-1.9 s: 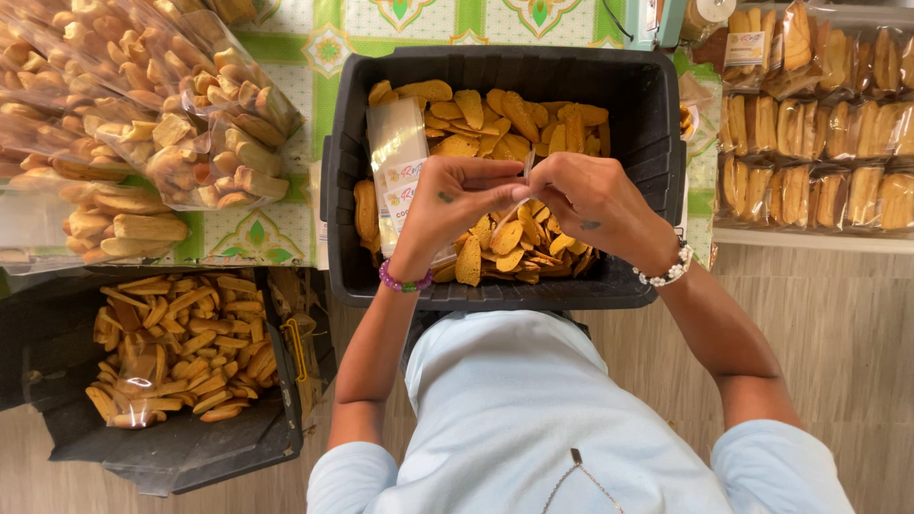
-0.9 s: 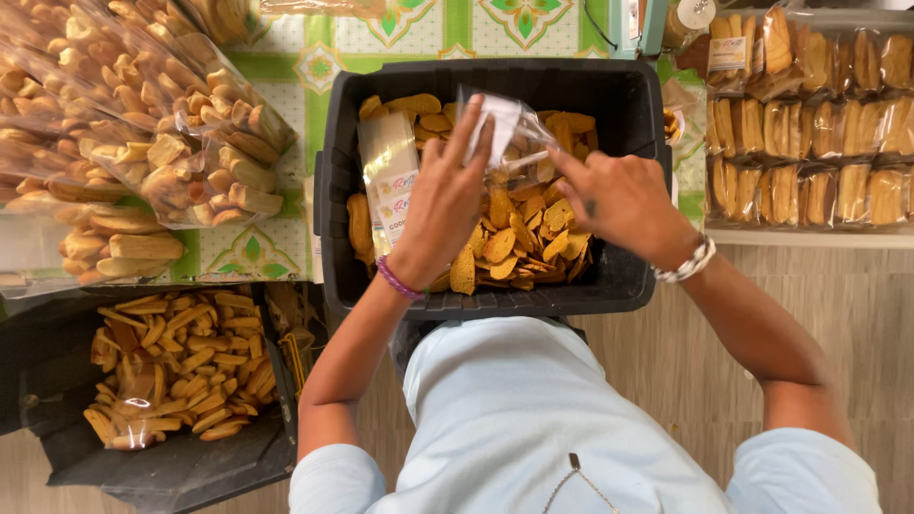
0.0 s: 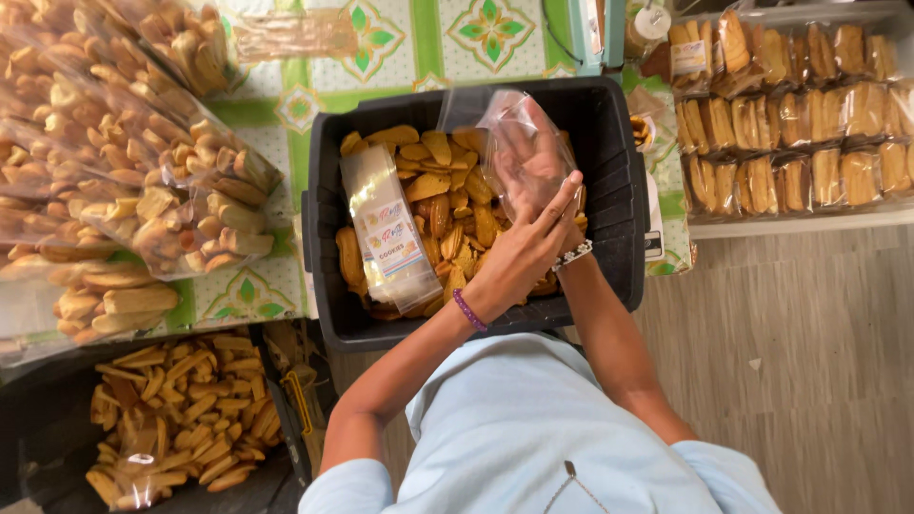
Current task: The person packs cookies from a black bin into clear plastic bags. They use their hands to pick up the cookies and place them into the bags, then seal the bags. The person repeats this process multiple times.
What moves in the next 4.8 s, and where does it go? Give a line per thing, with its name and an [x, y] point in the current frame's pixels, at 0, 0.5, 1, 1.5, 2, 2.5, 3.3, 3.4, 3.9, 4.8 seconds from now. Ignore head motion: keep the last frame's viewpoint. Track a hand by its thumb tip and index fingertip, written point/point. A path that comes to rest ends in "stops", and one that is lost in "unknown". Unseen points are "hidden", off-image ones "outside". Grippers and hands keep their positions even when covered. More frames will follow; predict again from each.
clear plastic bag with cookie label: [514, 150] [545, 191] [539, 209] [542, 222] [556, 209] [556, 200] [587, 236] [589, 244] [592, 244] [555, 197]
left hand: [546, 242]/[577, 198] [554, 267]/[557, 251] [468, 160]/[464, 141] [493, 169]/[491, 130] [482, 156]/[489, 135] [495, 153]/[499, 131] [533, 206]/[554, 123] [545, 243]/[564, 133] [500, 204]/[543, 129] [460, 146]/[488, 126]
right hand: [521, 164]/[529, 107] [501, 176]/[523, 114] [506, 207]/[516, 164] [499, 212]/[517, 165] [501, 214]/[532, 141] [535, 210]/[541, 157] [526, 215]/[546, 185] [523, 220]/[538, 193] [512, 233]/[516, 189] [592, 250]/[567, 232]

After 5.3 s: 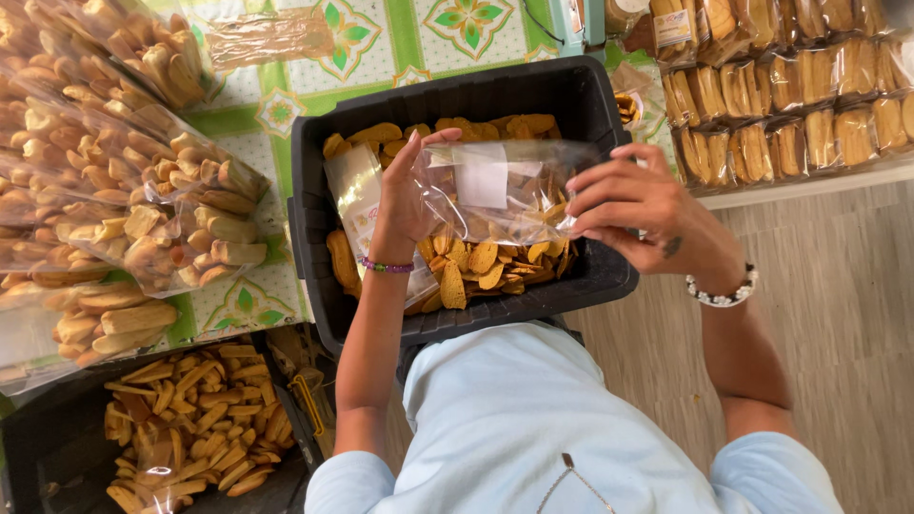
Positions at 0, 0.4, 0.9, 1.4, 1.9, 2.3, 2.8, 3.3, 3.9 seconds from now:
clear plastic bag with cookie label: [511, 190] [547, 180] [546, 136] stops
clear plastic bag with cookie label: [363, 214] [363, 214] [365, 228] [381, 257] [393, 264] [397, 261] [442, 248] [412, 206] [409, 157]
left hand: [415, 135]/[455, 133] [418, 155]/[386, 141] [396, 203]/[363, 198] [369, 175]/[402, 168] [410, 163]/[435, 172] [418, 170]/[439, 161] [410, 203]/[441, 154] [437, 181]/[445, 173] [440, 180]/[427, 151]
right hand: [583, 233]/[582, 232] [620, 172]/[601, 162] [443, 223]/[446, 165] [448, 208]/[438, 189] [441, 181]/[439, 155] [445, 188]/[440, 155] [452, 194]/[459, 178] [478, 209]/[456, 197] [471, 193]/[468, 149]

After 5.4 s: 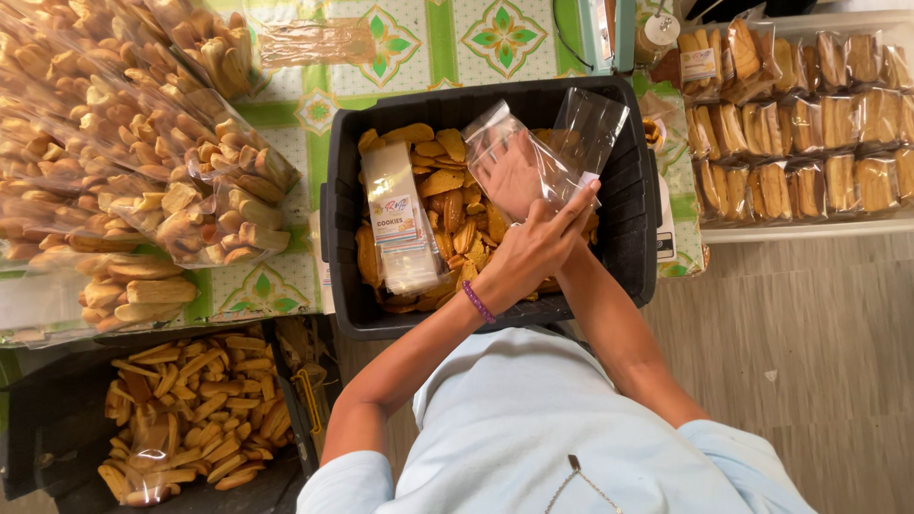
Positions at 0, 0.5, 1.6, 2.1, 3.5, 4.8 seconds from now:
clear plastic bag with cookie label: [526, 164] [549, 216] [559, 208] [558, 187] [543, 173] [621, 200]
left hand: [540, 238]/[581, 201] [476, 147]/[478, 120] [485, 146]/[481, 129] [468, 145]/[465, 104] [448, 157]/[469, 146] [411, 200]/[380, 192]
right hand: [530, 133]/[503, 118] [499, 190]/[502, 132] [498, 189]/[528, 125] [505, 181]/[530, 136] [602, 210]/[588, 186] [465, 206]/[462, 188]

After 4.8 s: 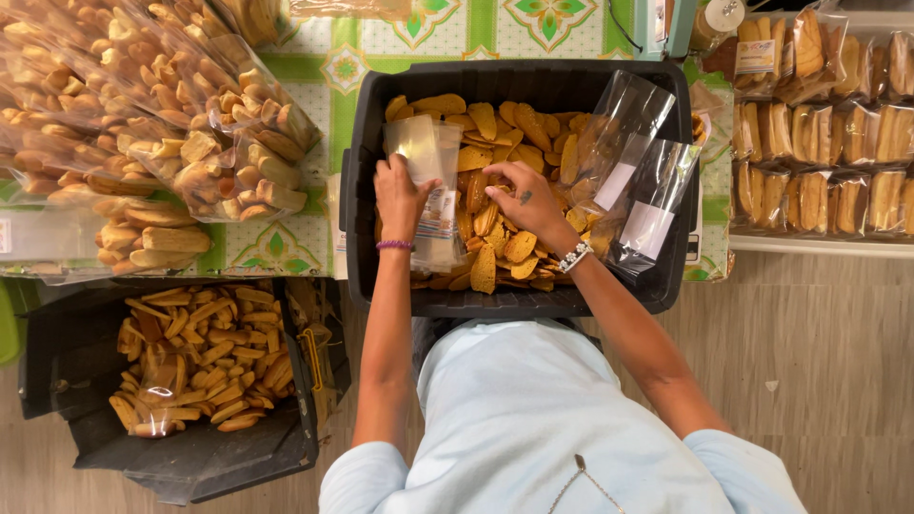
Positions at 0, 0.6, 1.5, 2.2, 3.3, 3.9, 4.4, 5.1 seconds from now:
clear plastic bag with cookie label: [421, 183] [463, 188] [520, 213] [518, 225] [538, 106] [568, 145] [587, 163] [599, 187]
left hand: [432, 176]/[401, 164] [446, 142]/[456, 111] [489, 131]/[504, 108] [502, 179]/[515, 168] [546, 209]/[593, 157] [573, 220]/[628, 174] [560, 198]/[566, 202] [505, 119]/[510, 93]
right hand: [489, 191]/[488, 171] [485, 196]/[477, 186] [537, 165]/[551, 134] [529, 197]/[523, 180] [568, 146]/[568, 100] [581, 134]/[568, 82] [534, 150]/[567, 88] [544, 184]/[547, 160]

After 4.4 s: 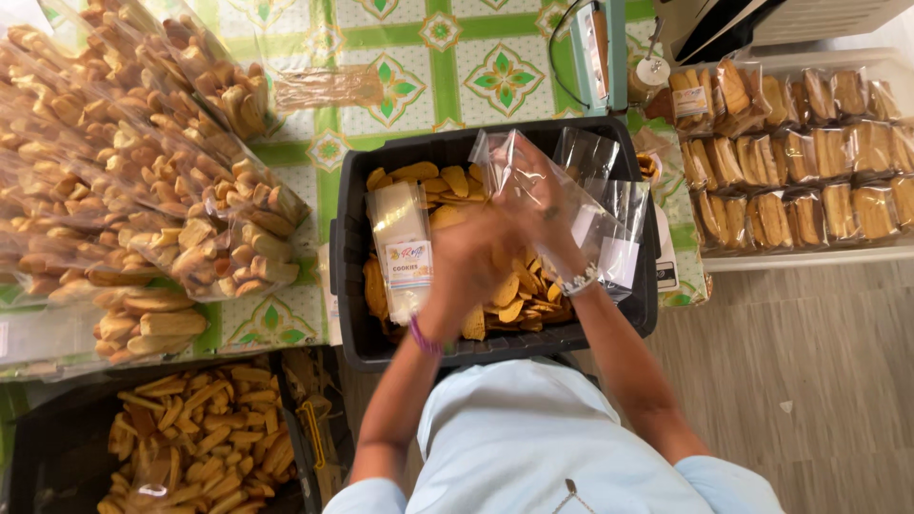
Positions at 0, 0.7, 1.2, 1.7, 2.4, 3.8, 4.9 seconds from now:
clear plastic bag with cookie label: [540, 200] [554, 220] [541, 241] [551, 237] [541, 223] [562, 249] [610, 277]
left hand: [519, 231]/[523, 233] [466, 173]/[467, 151] [469, 189]/[445, 134] [472, 178]/[471, 169] [471, 178]/[469, 159] [496, 181]/[501, 190] [529, 301]/[556, 172]
right hand: [496, 196]/[517, 143] [511, 225]/[513, 205] [486, 239]/[501, 189] [484, 228]/[517, 177] [511, 240]/[495, 201] [502, 247]/[499, 208] [531, 246]/[542, 231]

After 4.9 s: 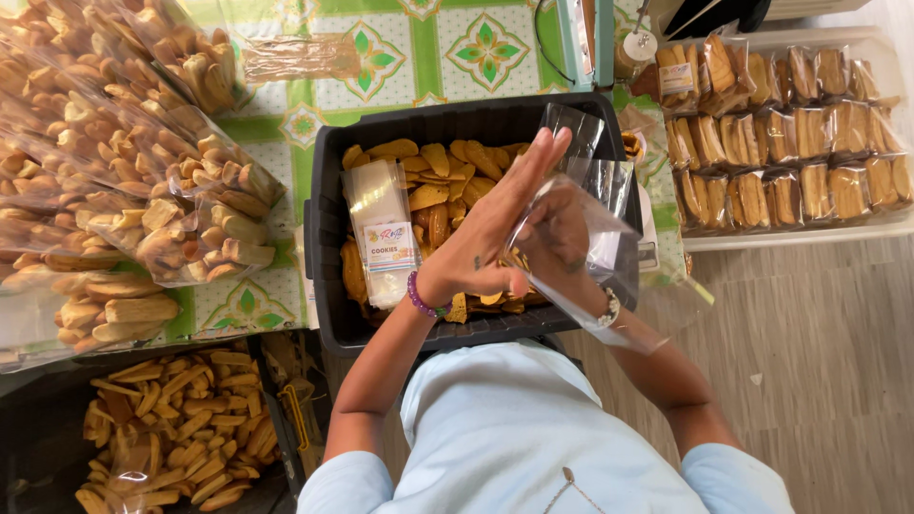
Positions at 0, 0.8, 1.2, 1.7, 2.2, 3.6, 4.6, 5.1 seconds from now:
clear plastic bag with cookie label: [600, 260] [387, 176] [383, 211] [363, 211] [364, 202] [389, 196] [391, 203] [395, 203]
handful of golden cookies: hidden hidden hidden [476, 227] [447, 184] [440, 231] [471, 246] [469, 247]
left hand: [517, 286]/[545, 150] [297, 210]/[317, 176] [295, 250]/[314, 215] [292, 263]/[311, 230] [290, 255]/[310, 224] [310, 240]/[335, 213] stops
right hand: [518, 229]/[529, 213] [484, 238]/[484, 224] [488, 255]/[481, 218] [466, 243]/[476, 232] [458, 194]/[448, 171] [455, 224]/[436, 227] [495, 246]/[466, 238] [490, 250]/[469, 241]

